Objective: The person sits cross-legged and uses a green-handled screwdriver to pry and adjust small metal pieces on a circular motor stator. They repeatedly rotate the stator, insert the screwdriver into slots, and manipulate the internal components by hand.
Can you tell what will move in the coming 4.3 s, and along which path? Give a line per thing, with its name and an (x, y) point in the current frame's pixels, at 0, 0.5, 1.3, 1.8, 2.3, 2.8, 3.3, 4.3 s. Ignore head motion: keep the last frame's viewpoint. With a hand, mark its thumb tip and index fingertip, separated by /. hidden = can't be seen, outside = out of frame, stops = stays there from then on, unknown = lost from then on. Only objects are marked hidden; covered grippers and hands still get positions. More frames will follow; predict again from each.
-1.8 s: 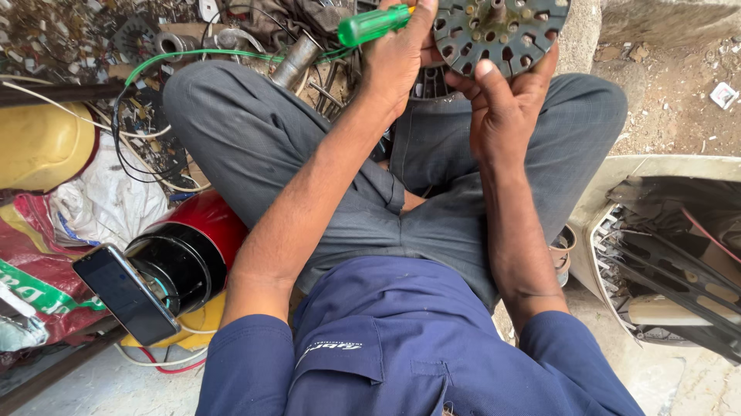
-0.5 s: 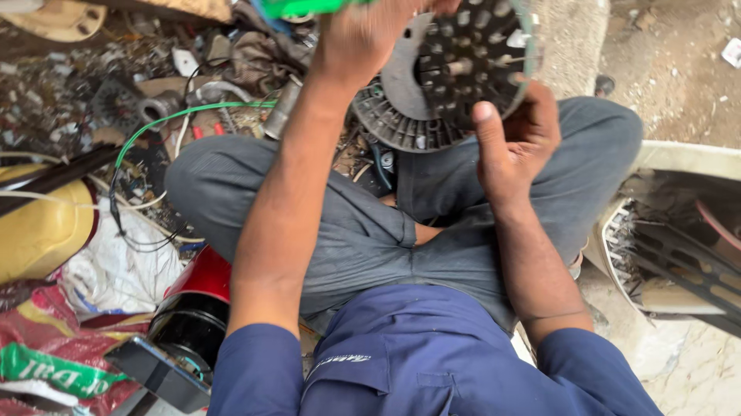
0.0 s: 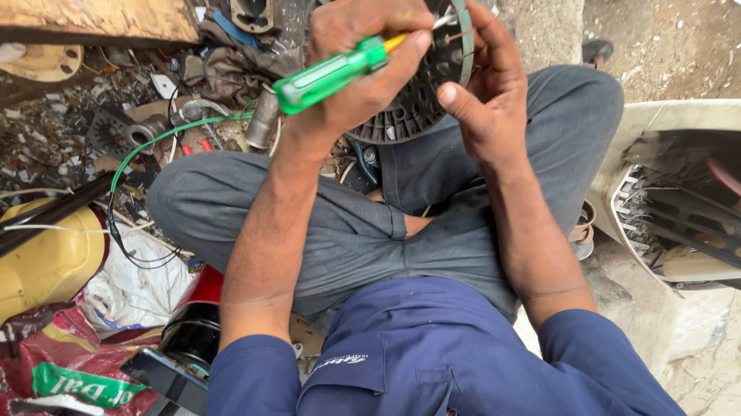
green-handled screwdriver: (368, 55) (312, 35) (333, 40) (356, 67) (362, 62) (363, 65) (387, 74) (389, 60)
left hand: (425, 33)/(426, 26) (367, 30)/(389, 25) (390, 27)/(390, 36) (417, 59)/(421, 45) (423, 57)/(428, 47) (437, 33)/(431, 25) (442, 42)/(438, 34) (452, 36)/(441, 23)
right hand: (440, 97)/(474, 18) (446, 101)/(473, 18) (429, 108)/(464, 35) (442, 104)/(475, 41) (443, 106)/(473, 40) (444, 107)/(479, 27) (442, 107)/(474, 42) (447, 101)/(479, 40)

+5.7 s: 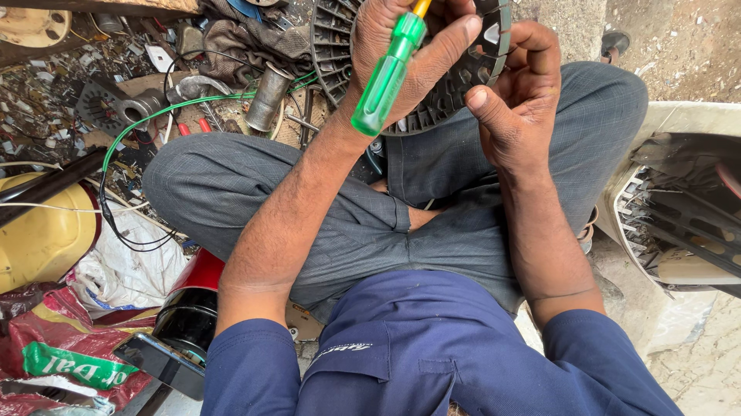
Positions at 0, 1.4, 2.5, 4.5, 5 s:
green-handled screwdriver: (406, 35) (394, 61) (412, 63) (359, 29) (341, 47)
left hand: (475, 27)/(468, 12) (465, 44)/(462, 45) (470, 54)/(466, 45) (425, 34)/(420, 32) unknown
right hand: (472, 96)/(511, 24) (470, 96)/(508, 32) (474, 97)/(511, 17) (463, 104)/(484, 46) (489, 62)/(477, 38)

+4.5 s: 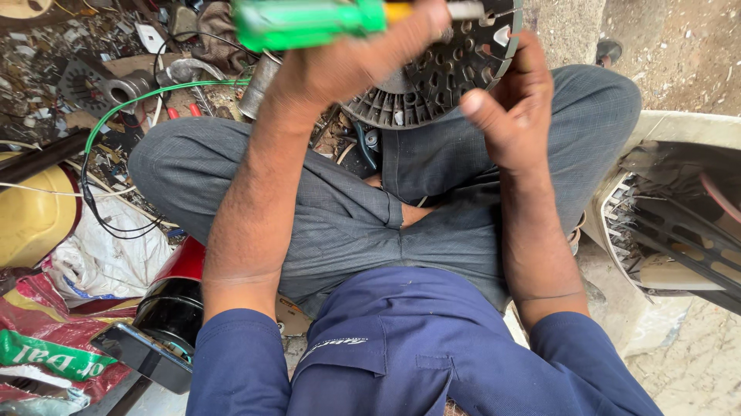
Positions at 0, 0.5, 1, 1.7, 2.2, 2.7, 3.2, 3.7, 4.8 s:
green-handled screwdriver: (362, 15) (343, 34) (325, 50) (358, 80) (361, 53) (362, 47) (288, 25) (287, 28) (369, 94)
round slotted metal motor stator: (461, 37) (455, 35) (462, 35) (455, 21) (451, 41) (451, 41) (451, 41) (451, 41) (460, 21)
right hand: (462, 99)/(486, 41) (490, 57)/(479, 33) (551, 41)/(517, 21) (481, 64)/(463, 89) (399, 122)/(403, 104) (403, 117)/(406, 106) (459, 93)/(462, 86) outside (521, 34)/(531, 1)

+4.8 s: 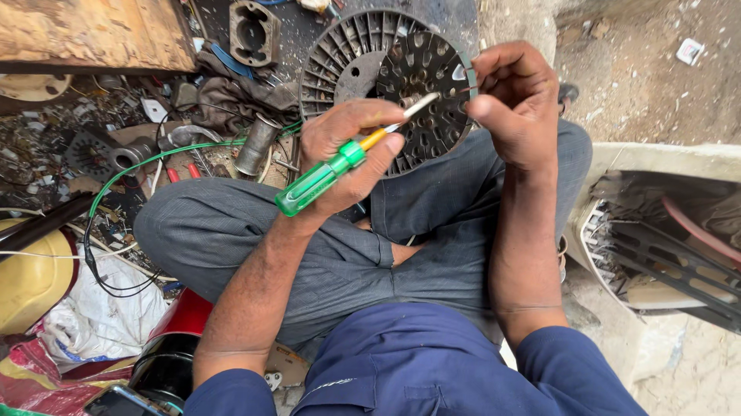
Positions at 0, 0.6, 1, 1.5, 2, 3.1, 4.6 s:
green-handled screwdriver: (353, 154) (408, 85) (407, 98) (382, 82) (308, 70) (365, 138) (420, 174)
round slotted metal motor stator: (426, 90) (433, 87) (434, 88) (421, 103) (412, 98) (406, 119) (414, 107)
left hand: (396, 136)/(397, 116) (441, 93)/(443, 83) (445, 97)/(446, 79) (429, 89)/(428, 78) (348, 58)/(352, 41) (389, 100)/(398, 90) (435, 126)/(434, 115)
right hand: (478, 97)/(484, 70) (465, 111)/(479, 67) (468, 111)/(478, 67) (464, 112)/(473, 66) (440, 103)/(444, 65) (438, 118)/(439, 101) (447, 123)/(440, 119)

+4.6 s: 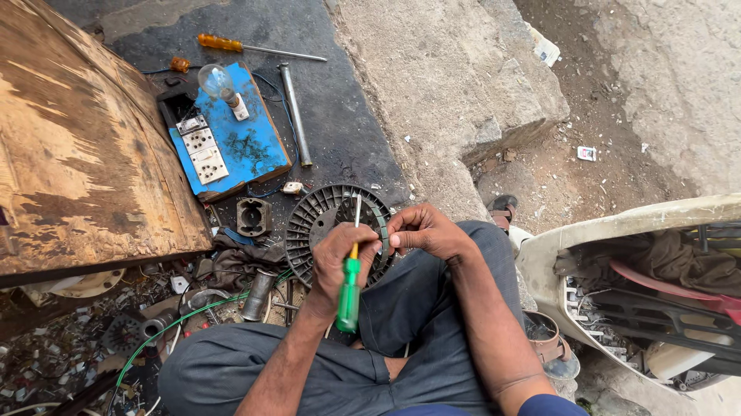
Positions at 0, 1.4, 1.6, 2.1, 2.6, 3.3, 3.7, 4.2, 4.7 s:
green-handled screwdriver: (352, 266) (253, 234) (232, 240) (211, 269) (197, 288) (198, 321) stops
round slotted metal motor stator: (361, 235) (368, 235) (367, 234) (350, 238) (344, 240) (344, 226) (348, 226) (337, 233) (347, 234)
left hand: (377, 242)/(371, 235) (311, 220)/(310, 219) (272, 227)/(251, 223) (231, 245)/(224, 250) (252, 249)/(250, 243) (283, 248)/(284, 243) (285, 240)/(269, 237) (267, 245)/(255, 246) (267, 244)/(255, 243)
right hand: (392, 241)/(388, 239) (404, 245)/(400, 226) (401, 239)/(393, 221) (370, 237)/(364, 219) (363, 241)/(359, 220) (360, 222)/(355, 216) (361, 226)/(360, 220) (347, 238)/(352, 227) (372, 223)/(377, 227)

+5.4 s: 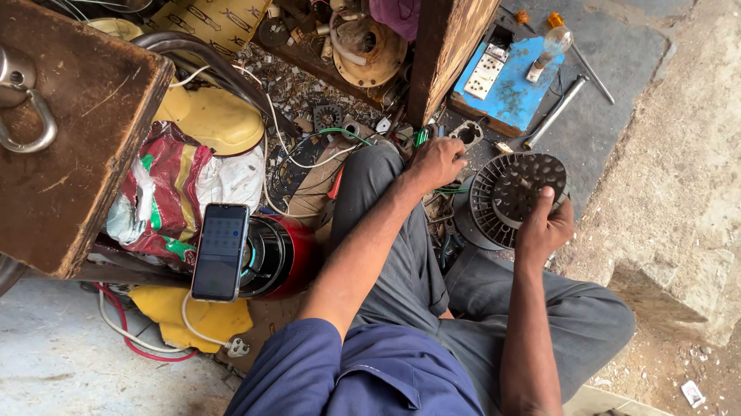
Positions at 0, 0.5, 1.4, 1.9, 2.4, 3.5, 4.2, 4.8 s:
round slotted metal motor stator: (529, 188) (525, 199) (536, 197) (542, 192) (542, 194) (535, 200) (533, 206) (540, 209)
left hand: (467, 162)/(461, 156) (468, 163)/(464, 156) (470, 164)/(465, 155) (447, 198)/(446, 177) (395, 283)/(383, 269) (519, 186)/(519, 181) (495, 207)/(492, 202) (505, 232)/(554, 182)
right hand: (549, 190)/(539, 190) (538, 204)/(533, 205) (569, 211)/(565, 207) (594, 214)/(569, 213) (591, 213)/(564, 218) (562, 221)/(556, 210) (565, 218)/(554, 204) (561, 223)/(557, 211)

